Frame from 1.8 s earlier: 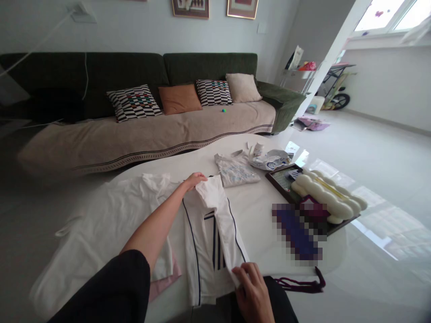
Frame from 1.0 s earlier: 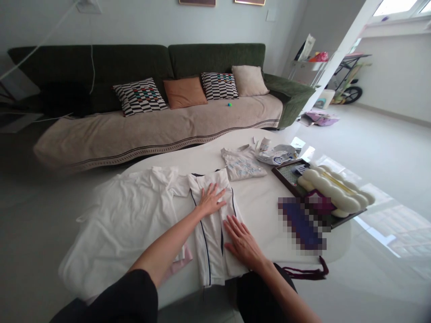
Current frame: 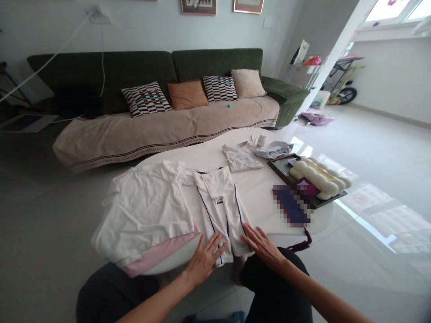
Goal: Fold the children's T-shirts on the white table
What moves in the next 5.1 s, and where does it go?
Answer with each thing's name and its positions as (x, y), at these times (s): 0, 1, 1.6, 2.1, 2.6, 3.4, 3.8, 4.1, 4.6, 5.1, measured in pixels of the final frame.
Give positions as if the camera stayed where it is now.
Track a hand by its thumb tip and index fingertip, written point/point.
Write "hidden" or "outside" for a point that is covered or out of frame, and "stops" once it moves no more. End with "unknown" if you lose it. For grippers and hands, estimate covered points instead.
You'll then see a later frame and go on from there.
white number 7 jersey with navy trim: (221, 214) (220, 200) (219, 200) (218, 200) (232, 202) (230, 198) (233, 202) (233, 201) (241, 157) (241, 154)
left hand: (212, 261)/(229, 244) (202, 185)/(203, 186) (199, 187)/(195, 186) (213, 181)/(219, 181) (203, 187)/(203, 189) (228, 195)/(223, 181) (217, 198)/(211, 190) (224, 205)/(224, 203) (232, 162)/(228, 153) (235, 157)/(230, 151)
right hand: (258, 244)/(242, 238) (226, 181)/(224, 182) (209, 190)/(214, 179) (213, 189)/(214, 183) (242, 184)/(243, 185) (235, 190)/(235, 179) (250, 195)/(252, 190) (249, 202)/(251, 202) (257, 159)/(255, 156) (255, 154)/(255, 150)

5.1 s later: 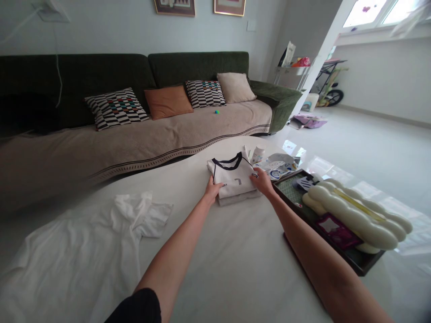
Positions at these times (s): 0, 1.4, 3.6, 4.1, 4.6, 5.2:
white T-shirt with pink rainbow print: (84, 265) (84, 265) (125, 188) (191, 286) (196, 300) (197, 279)
left hand: (224, 184)/(217, 174) outside/(108, 311) unknown
right hand: (252, 177)/(252, 170) (182, 287)/(181, 273) (406, 171)/(395, 141) outside unknown

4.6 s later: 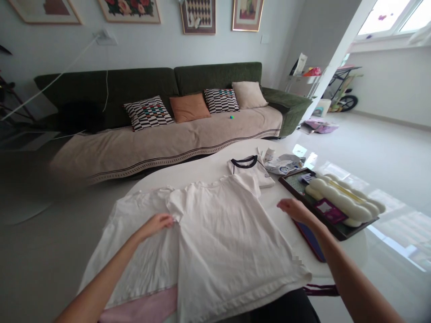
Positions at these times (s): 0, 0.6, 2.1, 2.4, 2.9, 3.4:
white T-shirt with pink rainbow print: (229, 240) (228, 231) (225, 240) (225, 240) (225, 240) hidden
plain white T-shirt: (138, 249) (138, 249) (128, 250) (95, 234) (136, 215) (131, 216)
pink T-shirt: (141, 308) (141, 308) (133, 308) (104, 273) (132, 242) (156, 198)
left hand: (174, 225)/(174, 228) (173, 194)/(173, 196) (112, 232)/(108, 231) (74, 206)/(79, 202) (142, 209)/(138, 197) unknown

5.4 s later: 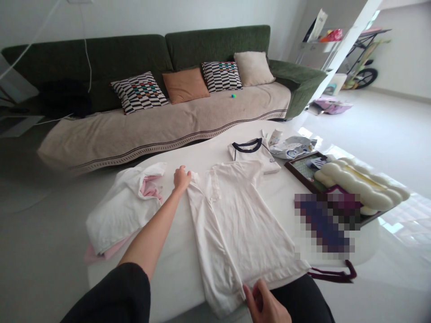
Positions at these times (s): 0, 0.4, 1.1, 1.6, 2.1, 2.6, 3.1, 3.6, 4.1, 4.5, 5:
white T-shirt with pink rainbow print: (239, 233) (231, 232) (226, 227) (221, 229) (214, 236) (212, 237) (214, 233) (213, 263) (203, 235) (200, 224) (203, 233)
left hand: (192, 173)/(188, 168) (183, 183)/(180, 181) (238, 168)/(243, 162) (216, 163)/(221, 161) (198, 179)/(200, 176) (216, 193)/(218, 181) (207, 314)/(228, 273) outside/(223, 315) (185, 212)/(192, 214) (181, 204)/(184, 203) (190, 211)/(192, 211)
right hand: (242, 286)/(244, 290) (208, 288)/(200, 262) (270, 235)/(271, 233) (276, 278)/(271, 274) (253, 295)/(238, 278) (257, 305)/(232, 278) (274, 271)/(246, 260) (273, 320)/(247, 306) (218, 201)/(216, 202) (218, 191)/(215, 188) (177, 232)/(191, 211)

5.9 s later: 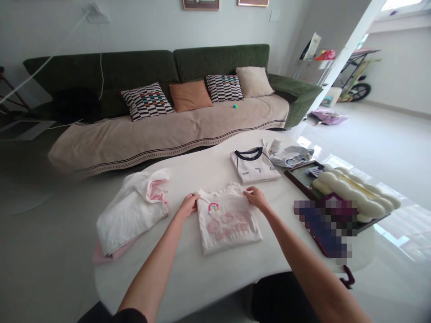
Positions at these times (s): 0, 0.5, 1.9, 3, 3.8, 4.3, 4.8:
white T-shirt with pink rainbow print: (228, 218) (228, 214) (256, 160) (257, 163) stops
plain white T-shirt: (130, 211) (130, 211) (130, 211) (129, 209) (210, 230) (216, 234) (190, 169)
pink T-shirt: (158, 191) (158, 191) (158, 191) (154, 197) (145, 242) stops
left hand: (203, 195)/(201, 197) (206, 193)/(203, 194) (248, 171)/(243, 166) (141, 185)/(141, 184) (199, 267)/(197, 237) (174, 250)/(176, 243) (105, 176)/(115, 168)
right hand: (243, 193)/(246, 192) (243, 192)/(246, 192) (276, 161)/(273, 156) (213, 223)/(209, 219) (244, 234)/(243, 235) (267, 227)/(265, 235) (278, 163)/(274, 153)

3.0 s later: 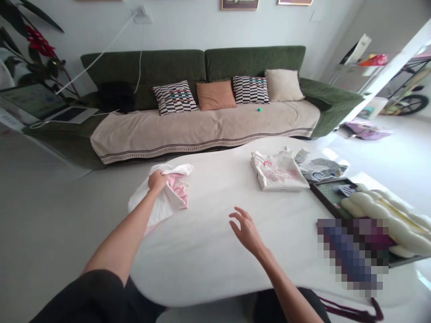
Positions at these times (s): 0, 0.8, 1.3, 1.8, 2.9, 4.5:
plain white T-shirt: (156, 196) (228, 228) (235, 233) (229, 169) (239, 221) (256, 185)
pink T-shirt: (178, 188) (178, 227) stops
left hand: (169, 176)/(169, 175) (217, 261)/(216, 233) (197, 241)/(197, 235) (158, 166)/(163, 159) (193, 205)/(191, 203) (168, 177)/(168, 161)
right hand: (232, 222)/(228, 218) (264, 239)/(261, 240) (292, 238)/(286, 245) (319, 177)/(313, 165) (269, 261)/(256, 244) (403, 192)/(385, 177)

